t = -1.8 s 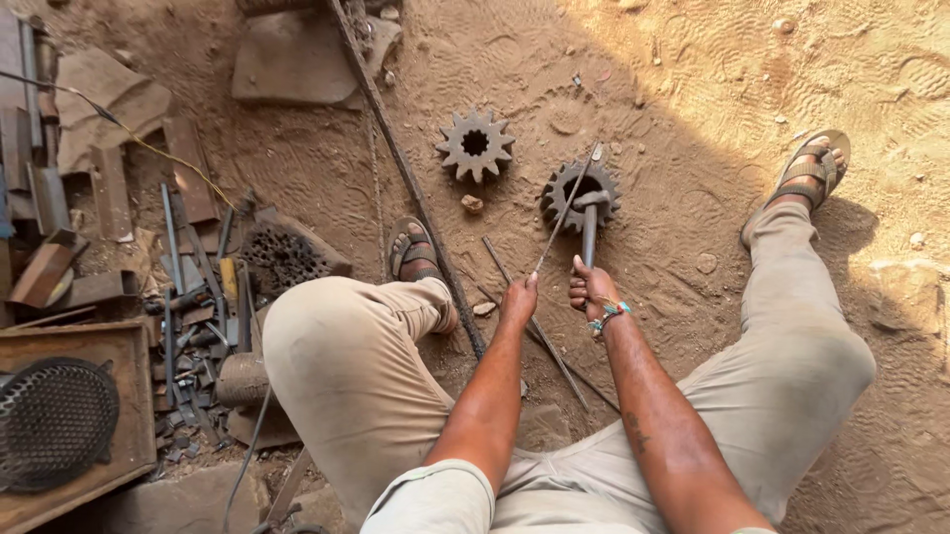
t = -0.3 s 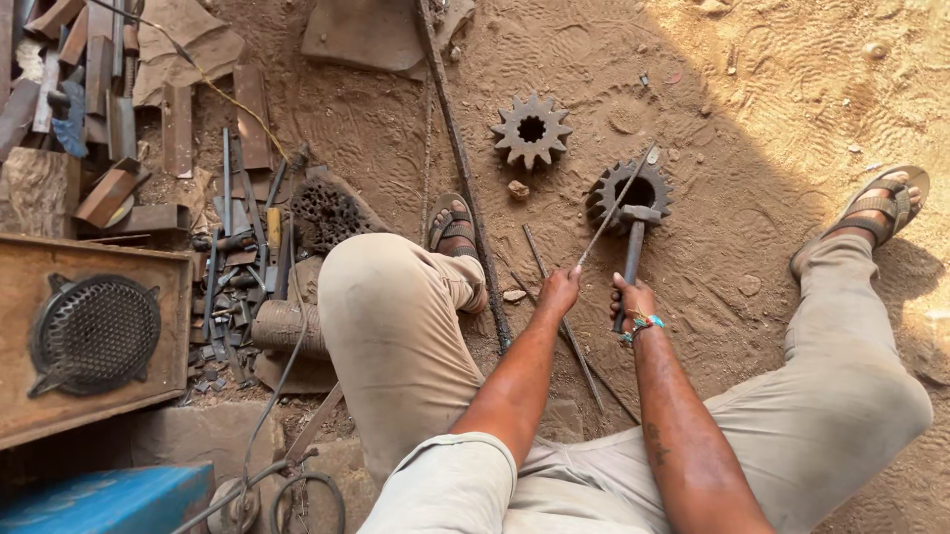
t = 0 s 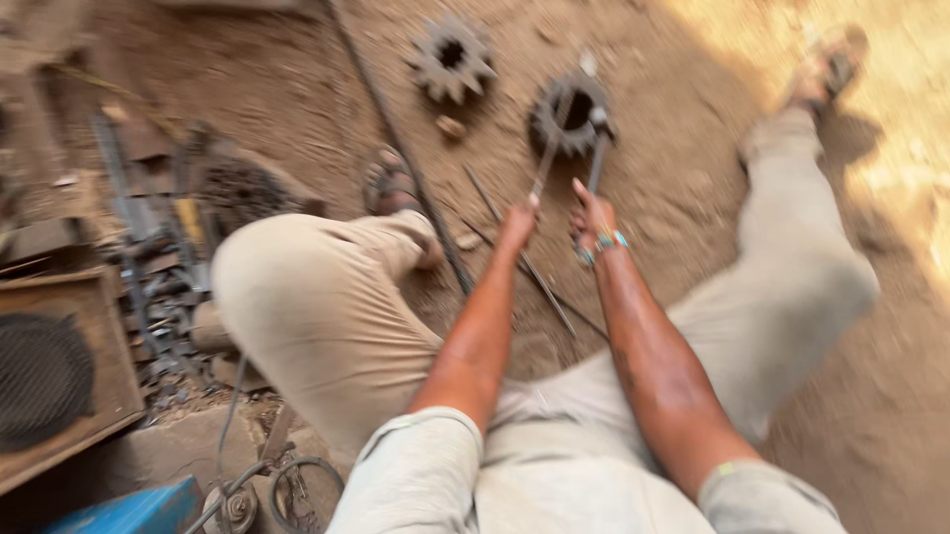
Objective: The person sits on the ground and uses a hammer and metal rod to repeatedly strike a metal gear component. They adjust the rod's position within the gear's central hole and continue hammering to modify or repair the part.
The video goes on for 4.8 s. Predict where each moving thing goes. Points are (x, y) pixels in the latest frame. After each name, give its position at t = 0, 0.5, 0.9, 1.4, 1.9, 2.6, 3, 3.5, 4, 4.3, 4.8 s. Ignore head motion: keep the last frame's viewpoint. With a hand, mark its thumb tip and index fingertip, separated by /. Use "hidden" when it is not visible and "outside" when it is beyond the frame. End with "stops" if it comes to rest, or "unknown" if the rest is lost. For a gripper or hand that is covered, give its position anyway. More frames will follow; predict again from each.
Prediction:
metal hammer: (597, 166) (604, 137) (592, 148) (602, 137) (604, 129) (599, 122) (599, 136) (597, 138) (589, 139) (633, 112) (651, 108)
left hand: (540, 197)/(542, 212) (534, 198)/(536, 227) (526, 203)/(535, 226) (523, 200)/(531, 224) (523, 199)/(528, 225) (525, 201)/(526, 219) (523, 202)/(525, 227) (523, 203)/(519, 223) (517, 208)/(516, 230) stops
right hand: (574, 178)/(586, 199) (584, 168)/(588, 190) (572, 172)/(578, 194) (573, 156)/(579, 179) (576, 149)/(580, 170) (577, 151)/(584, 168) (577, 170)/(581, 182) (578, 173)/(584, 184) (565, 176)/(576, 186) (595, 132)/(597, 152) (608, 123)/(609, 149)

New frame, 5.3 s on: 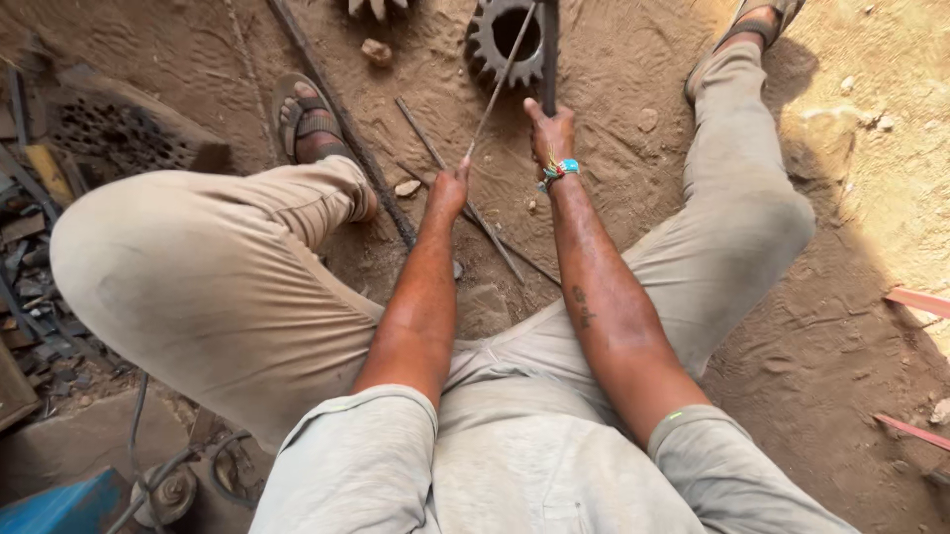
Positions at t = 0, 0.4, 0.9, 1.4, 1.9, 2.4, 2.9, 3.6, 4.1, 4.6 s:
metal hammer: (551, 62) (549, 74) (545, 88) (550, 100) (545, 97) (539, 98) (517, 103) (517, 103) (517, 110) (516, 116)
thin brown rebar rod: (500, 82) (499, 77) (496, 80) (496, 82) (509, 80) (508, 71) (418, 72) (441, 75) (390, 97) (382, 114)
left hand: (467, 154)/(464, 178) (463, 154)/(457, 172) (464, 152)/(459, 168) (463, 153)/(456, 164) (484, 149)/(489, 165) (488, 133)/(488, 148) (436, 115)/(440, 126) (466, 105)/(466, 107) (405, 145)/(390, 135) (397, 158)/(374, 141)
right hand: (525, 96)/(535, 118) (525, 112)/(529, 127) (520, 120)/(524, 135) (520, 130)/(527, 142) (520, 128)/(525, 143) (515, 128)/(522, 140) (501, 135)/(511, 139) (502, 131)/(508, 136) (502, 137)/(508, 140) (499, 140)/(506, 142)

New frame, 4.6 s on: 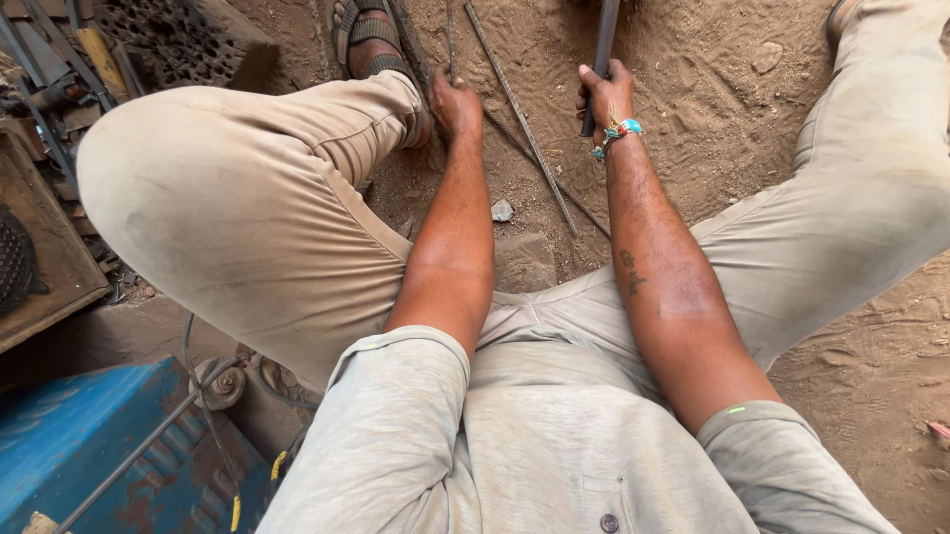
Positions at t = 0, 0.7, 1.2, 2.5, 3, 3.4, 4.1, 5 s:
metal hammer: (606, 37) (600, 58) (597, 57) (590, 60) stops
thin brown rebar rod: (450, 24) (438, 51) stops
thicker gray rebar rod: (521, 119) (521, 119) (521, 119) (521, 119) (534, 125) (536, 121) (552, 123) (557, 117)
left hand: (460, 78)/(436, 55) (506, 135)/(497, 132) (528, 117)/(517, 122) (524, 105)/(511, 97) (525, 99)/(520, 97) (531, 99)/(527, 96) (542, 99)/(543, 98) (545, 108)/(538, 107)
right hand: (581, 66)/(588, 69) (583, 71)/(587, 66) (582, 72)/(590, 67) (597, 54)/(584, 67) (644, 56)/(585, 66) (638, 52)/(581, 66) (579, 68)/(581, 67) (565, 156)/(578, 136)

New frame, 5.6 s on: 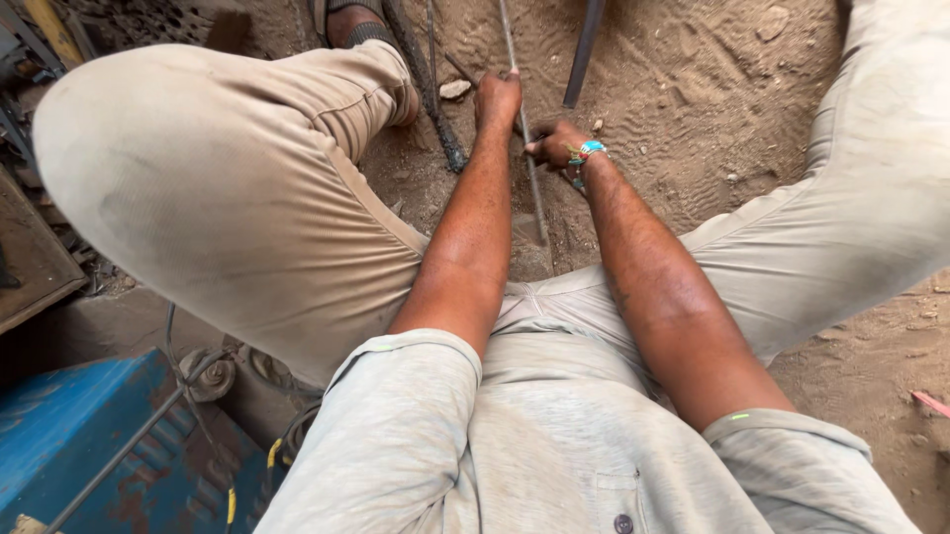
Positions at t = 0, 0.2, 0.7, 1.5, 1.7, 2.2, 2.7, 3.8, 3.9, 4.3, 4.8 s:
metal hammer: (588, 33) (588, 33) (588, 33) (609, 6) outside outside outside outside outside outside outside
thicker gray rebar rod: (521, 107) (513, 87) (562, 21) outside outside outside outside outside outside outside outside
left hand: (519, 66)/(509, 69) (517, 50)/(517, 51) outside/(559, 1) (557, 26)/(561, 41) (556, 22)/(562, 44) (558, 26)/(562, 65) (553, 27)/(547, 61) (551, 16)/(542, 62) (547, 16)/(541, 69) (545, 15)/(537, 64) (553, 29)/(553, 61)
right hand: (525, 145)/(525, 139) (517, 134)/(513, 118) (552, 37)/(556, 27) (578, 29)/(597, 29) outside/(605, 28) outside/(632, 32) outside/(615, 42) outside outside outside outside/(658, 11)

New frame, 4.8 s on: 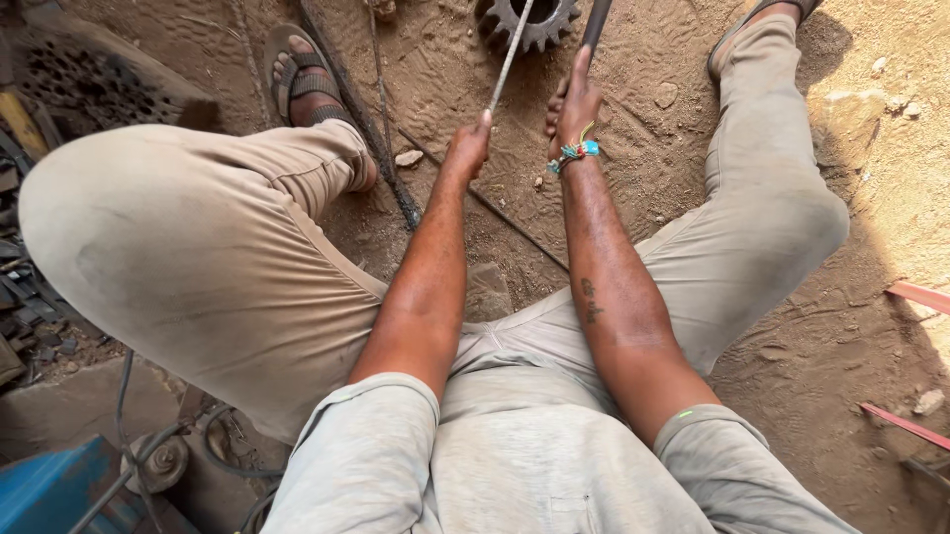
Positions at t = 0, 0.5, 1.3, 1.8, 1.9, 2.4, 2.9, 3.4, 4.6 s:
metal hammer: (595, 25) (576, 52) (577, 50) (575, 54) (573, 54) (572, 58) (607, 37) (628, 37) (609, 17)
thicker gray rebar rod: (515, 42) (533, 36) (550, 31) (547, 41) (542, 46) (511, 52) (500, 61) (478, 56) (514, 43)
left hand: (487, 106)/(491, 132) (521, 60)/(529, 100) (567, 30)/(572, 63) (569, 58)/(547, 62) (563, 70)/(539, 74) (500, 114)/(499, 126) (488, 111)/(483, 117) (473, 105)/(477, 122) (479, 99)/(472, 122)
right hand: (591, 48)/(570, 90) (572, 65)/(553, 106) (571, 67)/(546, 106) (570, 67)/(532, 97) (571, 66)/(542, 105) (559, 76)/(538, 110) (610, 37)/(576, 66) (622, 42)/(597, 82) (598, 30)/(579, 54)

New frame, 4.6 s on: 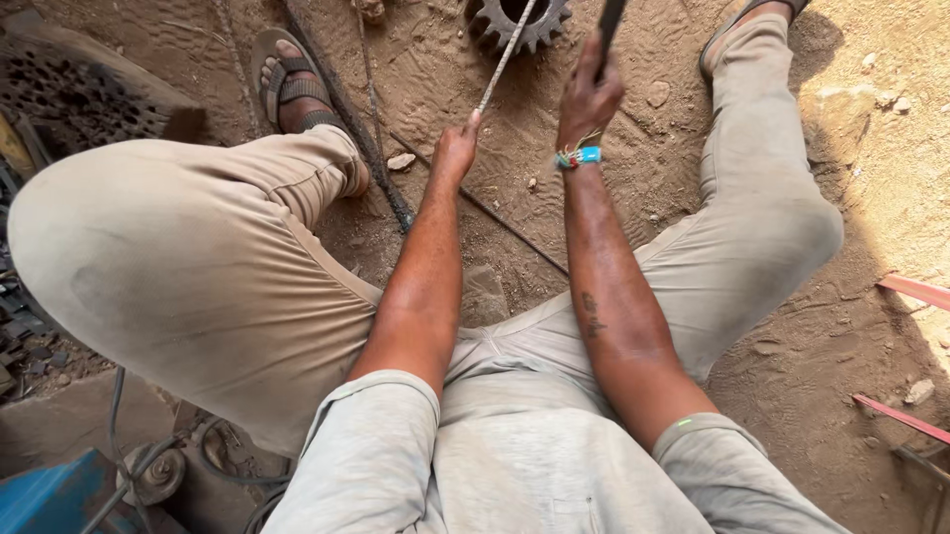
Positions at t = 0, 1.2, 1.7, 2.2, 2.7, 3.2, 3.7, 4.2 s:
metal hammer: (610, 21) (542, 67) (532, 83) (528, 91) (551, 85) (551, 90) (551, 89) (567, 76)
thicker gray rebar rod: (512, 44) (504, 8) (503, 16) (512, 1) outside (518, 26) (514, 35) (512, 51)
left hand: (477, 101)/(470, 124) (480, 99)/(473, 115) (490, 101)/(472, 112) (488, 96)/(483, 104) (501, 92)/(506, 120) (484, 120)/(486, 132) (481, 129)/(480, 151) (480, 151)/(476, 166)
right hand: (599, 34)/(579, 57) (533, 79)/(530, 116) (524, 93)/(508, 114) (520, 107)/(505, 123) (543, 92)/(533, 111) (542, 95)/(532, 114) (545, 93)/(532, 114) (564, 87)/(538, 108)

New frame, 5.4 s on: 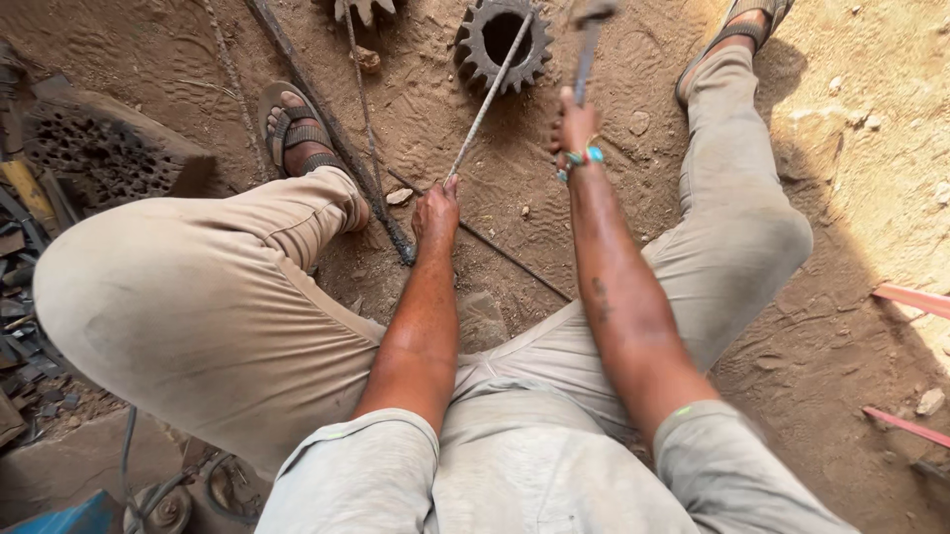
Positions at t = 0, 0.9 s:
metal hammer: (583, 67) outside
right hand: (565, 89)/(555, 106) (624, 26)/(601, 43)

